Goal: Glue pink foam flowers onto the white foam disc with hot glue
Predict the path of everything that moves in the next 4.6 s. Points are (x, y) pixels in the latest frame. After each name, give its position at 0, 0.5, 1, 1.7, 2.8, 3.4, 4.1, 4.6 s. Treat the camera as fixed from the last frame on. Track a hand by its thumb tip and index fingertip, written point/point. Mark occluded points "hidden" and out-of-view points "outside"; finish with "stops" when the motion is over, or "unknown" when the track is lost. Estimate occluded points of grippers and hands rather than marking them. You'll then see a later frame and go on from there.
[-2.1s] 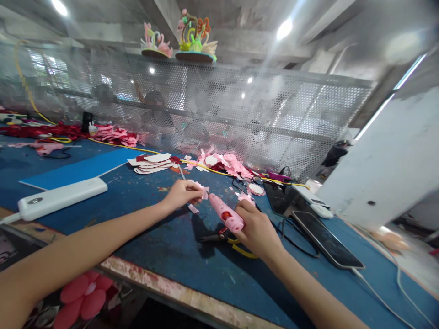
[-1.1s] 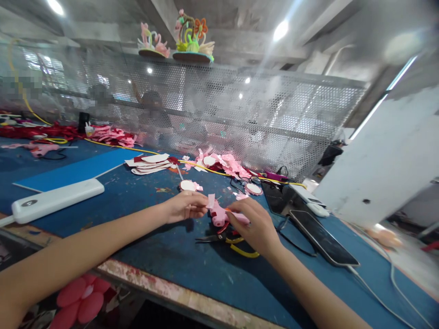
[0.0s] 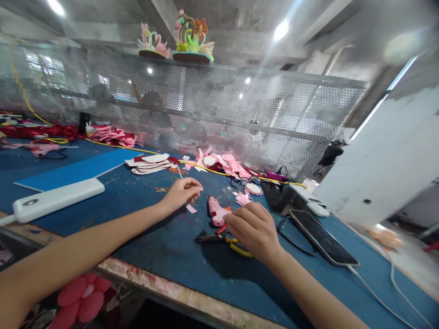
white disc with pink flower: (190, 186) (190, 186) (211, 201) (216, 207) (217, 207) stops
small pink ribbon piece: (218, 216) (222, 212) (225, 208) (225, 211) (228, 209) (232, 212) (231, 210) (231, 219)
left hand: (199, 190)/(200, 190) (189, 187)/(184, 183) (210, 197)/(203, 192) (214, 202)/(207, 196) (216, 203)/(208, 198) stops
right hand: (228, 218)/(224, 221) (228, 214)/(225, 218) (226, 209)/(228, 212) (227, 210)/(228, 212) (228, 205)/(236, 205) (233, 201)/(236, 203) (226, 207)/(232, 204) (227, 207)/(232, 205)

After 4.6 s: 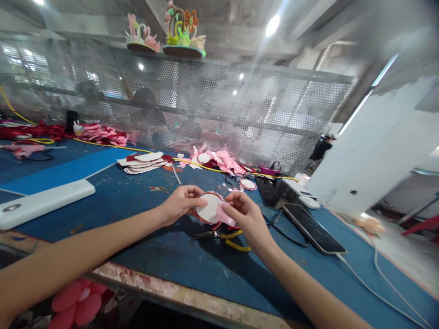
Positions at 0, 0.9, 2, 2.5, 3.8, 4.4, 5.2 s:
white disc with pink flower: (209, 207) (209, 206) (215, 207) (217, 206) (179, 181) (175, 181) (175, 182)
left hand: (210, 203)/(203, 198) (209, 201)/(201, 197) (211, 201)/(212, 193) (215, 205)/(217, 209) (184, 173)/(182, 169) (184, 174)/(182, 172) (184, 171)/(183, 175)
right hand: (221, 204)/(227, 201) (219, 206)/(224, 201) (224, 199)/(221, 202) (225, 198)/(222, 202) (223, 207)/(222, 202) (225, 218)/(218, 206) unknown

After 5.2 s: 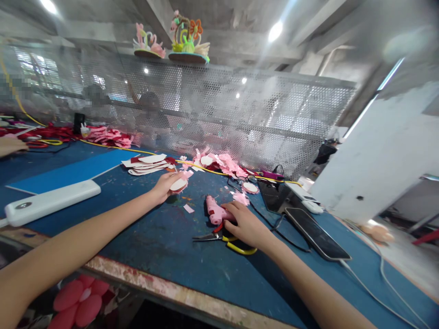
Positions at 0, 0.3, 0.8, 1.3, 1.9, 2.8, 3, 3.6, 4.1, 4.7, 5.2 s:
white disc with pink flower: (178, 184) (178, 184) (178, 184) (178, 185) (177, 182) (177, 182) (177, 184) (183, 192) (182, 191) (183, 197) (183, 197)
left hand: (187, 173)/(186, 177) (188, 174)/(187, 177) (186, 174)/(185, 177) (188, 178)/(185, 178) (183, 172)/(183, 176) (182, 170)/(182, 176) (185, 174)/(183, 177) (189, 178)/(188, 184) (184, 177)/(186, 185) (186, 183)/(185, 190) (187, 186)/(186, 192)

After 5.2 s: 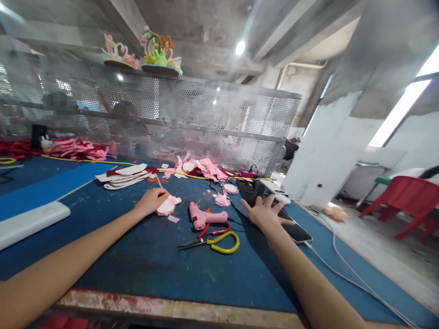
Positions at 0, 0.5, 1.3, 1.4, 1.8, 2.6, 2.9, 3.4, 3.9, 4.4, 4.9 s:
left hand: (168, 194)/(168, 200) (169, 195)/(169, 200) (169, 195)/(169, 200) (169, 195)/(169, 200) (169, 195)/(169, 200) (169, 195)/(169, 200) (169, 195)/(169, 200) (169, 195)/(169, 200) (169, 195)/(169, 200) (167, 190)/(168, 194) (161, 180)/(162, 183)
right hand: (244, 197)/(257, 199) (244, 198)/(257, 201) (246, 199)/(258, 202) (246, 198)/(259, 202) (248, 198)/(261, 202) (246, 199)/(259, 201) (246, 199)/(259, 201) (245, 200)/(258, 202) (245, 199)/(259, 201) (229, 200)/(236, 192) (230, 198)/(229, 190)

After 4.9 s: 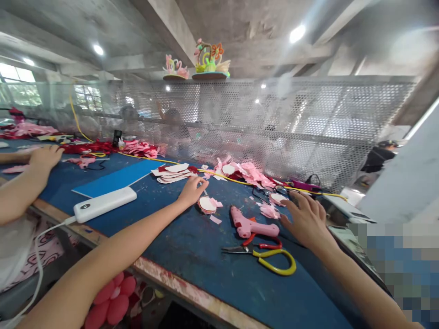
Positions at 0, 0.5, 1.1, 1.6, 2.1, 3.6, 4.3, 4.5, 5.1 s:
pink hot glue gun: (246, 226) (246, 226) (241, 223) (234, 192) hidden (234, 185) stops
left hand: (206, 182)/(206, 185) (176, 170)/(183, 176) (177, 172)/(176, 171) (182, 180)/(182, 177) (182, 180)/(182, 175) (172, 178)/(152, 165) (153, 163)/(162, 171) (154, 163)/(155, 166) (182, 179)/(184, 180)
right hand: (283, 213)/(281, 203) (273, 228)/(261, 216) (256, 230)/(249, 223) (243, 193)/(242, 189) unknown

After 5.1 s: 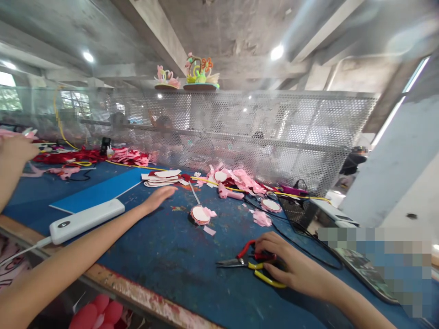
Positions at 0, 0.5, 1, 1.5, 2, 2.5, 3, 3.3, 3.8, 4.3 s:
white disc with pink flower: (201, 215) (201, 215) (201, 215) (201, 215) (201, 215) (201, 215) (201, 215) (203, 215) (194, 197) (195, 199)
left hand: (173, 189)/(176, 189) (187, 217)/(192, 209) (186, 219)/(193, 213) (187, 219)/(192, 212) (187, 218)/(191, 212) (187, 217)/(196, 207) (189, 221)/(199, 197) (201, 226)/(212, 206) (198, 201)/(201, 192) (197, 202)/(198, 193)
right hand: (267, 264)/(258, 259) (268, 265)/(258, 259) (267, 265)/(258, 259) (267, 264)/(258, 259) (267, 265)/(258, 259) (268, 266)/(258, 260) (271, 267)/(259, 260) (273, 270)/(260, 261) (217, 238)/(215, 224) (224, 196)/(224, 199)

